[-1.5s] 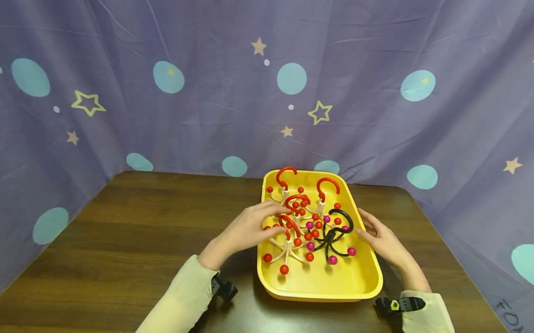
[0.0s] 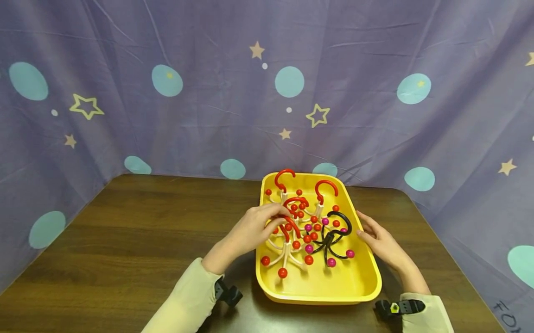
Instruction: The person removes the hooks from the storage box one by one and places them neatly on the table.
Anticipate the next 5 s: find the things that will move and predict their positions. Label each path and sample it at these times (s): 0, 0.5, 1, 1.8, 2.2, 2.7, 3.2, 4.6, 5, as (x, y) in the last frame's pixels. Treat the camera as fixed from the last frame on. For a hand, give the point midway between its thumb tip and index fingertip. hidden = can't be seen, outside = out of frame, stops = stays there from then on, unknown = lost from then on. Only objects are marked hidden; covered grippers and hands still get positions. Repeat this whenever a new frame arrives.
white multi-prong hook with red hanger: (288, 246) (287, 246) (286, 242) (279, 228) (266, 221) (256, 211) (245, 202) (233, 195) (233, 195)
left hand: (282, 219) (283, 218) (282, 212) (269, 200) (258, 192) (247, 182) (236, 174) (222, 167) (221, 168)

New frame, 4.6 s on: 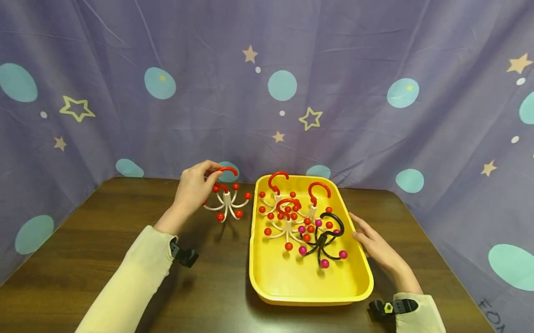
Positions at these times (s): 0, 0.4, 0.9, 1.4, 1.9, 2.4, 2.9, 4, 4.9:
left hand: (216, 169) (215, 171) (219, 170) (218, 170) (218, 170) (220, 171) (221, 170) (239, 176) (265, 194)

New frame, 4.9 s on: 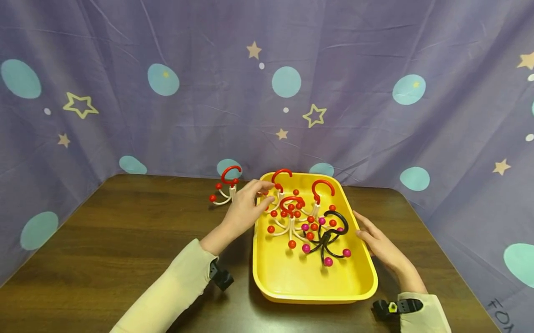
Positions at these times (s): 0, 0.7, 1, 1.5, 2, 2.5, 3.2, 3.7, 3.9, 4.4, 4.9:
white multi-prong hook with red hanger: (292, 222) (292, 222) (292, 222) (292, 222) (290, 222) (291, 221) (286, 214) (273, 210) (267, 207) (250, 203) (235, 202)
left hand: (268, 192) (281, 197) (282, 199) (281, 200) (280, 201) (282, 198) (274, 186) (260, 181) (254, 179) (237, 175) (220, 176)

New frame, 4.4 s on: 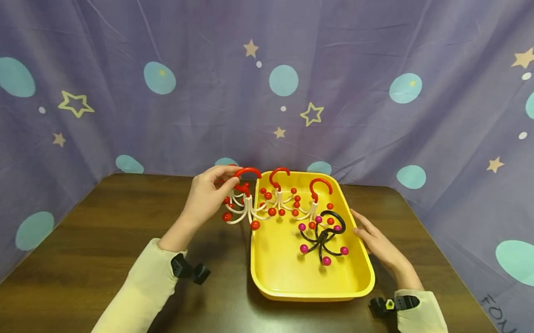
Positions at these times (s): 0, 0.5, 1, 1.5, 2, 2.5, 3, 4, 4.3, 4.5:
white multi-prong hook with red hanger: (248, 202) (232, 201) (227, 203) (227, 207) (227, 208) stops
left hand: (235, 174) (217, 175) (211, 177) (212, 184) (211, 187) (209, 191) (209, 191) (244, 180) (262, 182) (273, 184)

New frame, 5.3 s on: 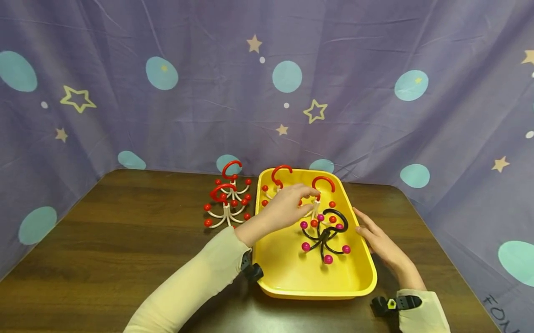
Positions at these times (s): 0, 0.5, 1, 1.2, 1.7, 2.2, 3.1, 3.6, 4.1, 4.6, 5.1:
black multi-prong hook with pink tips: (325, 236) (325, 236) (325, 236) (325, 236) (324, 236) (322, 237) (305, 225) (286, 219) (264, 214) (243, 217) (230, 224)
left hand: (312, 199) (329, 211) (334, 214) (334, 216) (333, 217) (331, 217) (311, 199) (290, 190) (267, 186) (242, 186) (228, 197)

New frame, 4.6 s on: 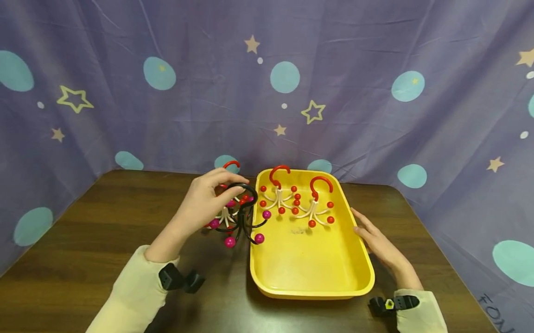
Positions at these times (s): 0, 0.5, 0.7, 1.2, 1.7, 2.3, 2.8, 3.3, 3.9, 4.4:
black multi-prong hook with pink tips: (241, 216) (228, 224) (227, 227) (225, 234) (220, 241) (225, 240) stops
left hand: (240, 185) (226, 197) (223, 201) (219, 209) (216, 216) (218, 216) (224, 209) (246, 187) (265, 168) (274, 164)

